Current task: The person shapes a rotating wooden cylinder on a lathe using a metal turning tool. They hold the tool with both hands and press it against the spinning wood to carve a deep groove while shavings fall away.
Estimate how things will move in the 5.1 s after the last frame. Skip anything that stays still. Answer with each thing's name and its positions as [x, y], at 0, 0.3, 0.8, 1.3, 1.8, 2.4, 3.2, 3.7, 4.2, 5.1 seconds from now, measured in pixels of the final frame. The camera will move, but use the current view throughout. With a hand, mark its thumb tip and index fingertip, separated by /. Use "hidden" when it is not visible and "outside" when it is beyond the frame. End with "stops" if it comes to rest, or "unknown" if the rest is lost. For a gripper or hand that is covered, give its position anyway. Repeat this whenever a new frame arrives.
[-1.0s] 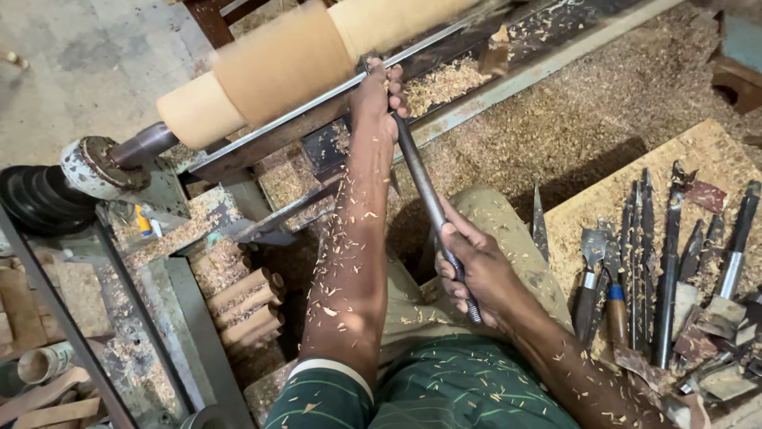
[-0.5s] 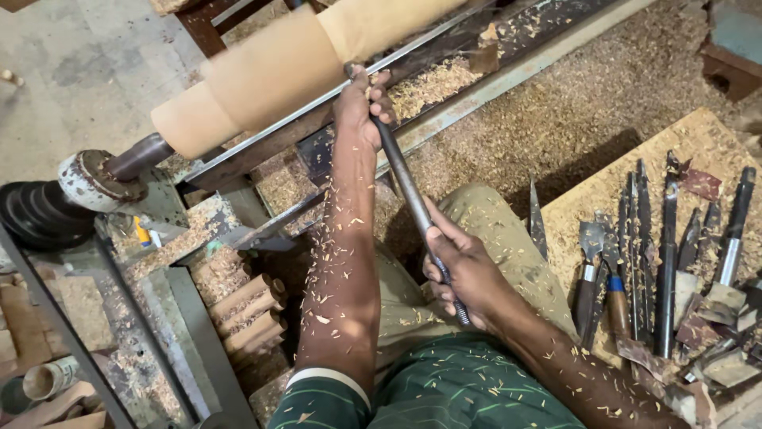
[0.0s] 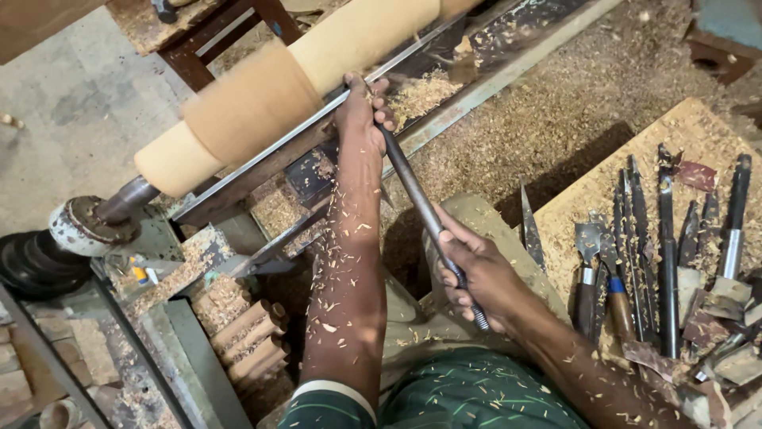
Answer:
long metal turning gouge: [419, 200] [434, 188] [450, 182] [432, 194] [413, 203] [451, 178] [493, 144] [445, 182] [476, 161] [521, 132]
left hand: [349, 71]/[383, 85] [364, 61]/[395, 76] [373, 57]/[407, 71] [353, 71]/[387, 82] [335, 80]/[370, 94] [373, 50]/[406, 69] [420, 23]/[451, 42] [365, 59]/[397, 76] [387, 39]/[426, 58] [429, 10]/[457, 32]
right hand: [442, 240]/[436, 204] [463, 223]/[455, 190] [476, 215]/[465, 181] [457, 227]/[449, 194] [442, 250]/[434, 211] [480, 219]/[476, 185] [530, 184]/[518, 156] [478, 222]/[464, 188] [513, 198]/[498, 166] [563, 160]/[542, 132]

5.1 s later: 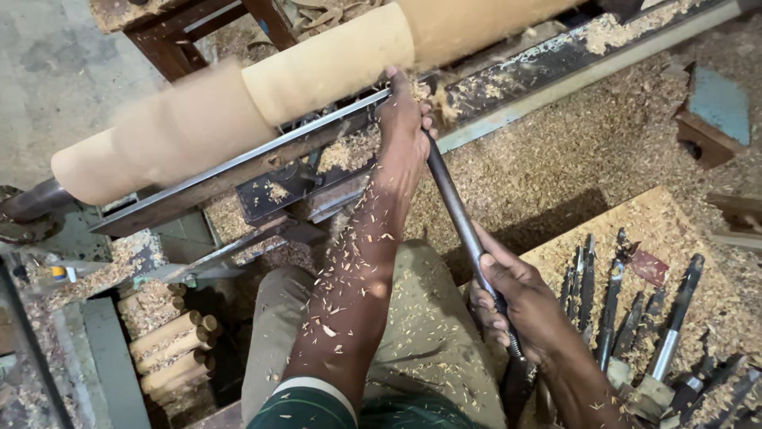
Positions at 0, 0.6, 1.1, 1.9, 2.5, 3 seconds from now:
long metal turning gouge: [457, 214] [476, 197] [489, 188] [488, 181] [473, 192] [443, 215]
left hand: [389, 66]/[419, 91] [394, 68]/[411, 72] [412, 59]/[431, 76] [424, 51]/[439, 67] [396, 61]/[415, 74] [357, 81]/[379, 83]
right hand: [483, 263]/[475, 222] [508, 247]/[501, 214] [520, 253]/[511, 210] [519, 239]/[514, 203] [503, 255]/[496, 213] [462, 273]/[457, 232]

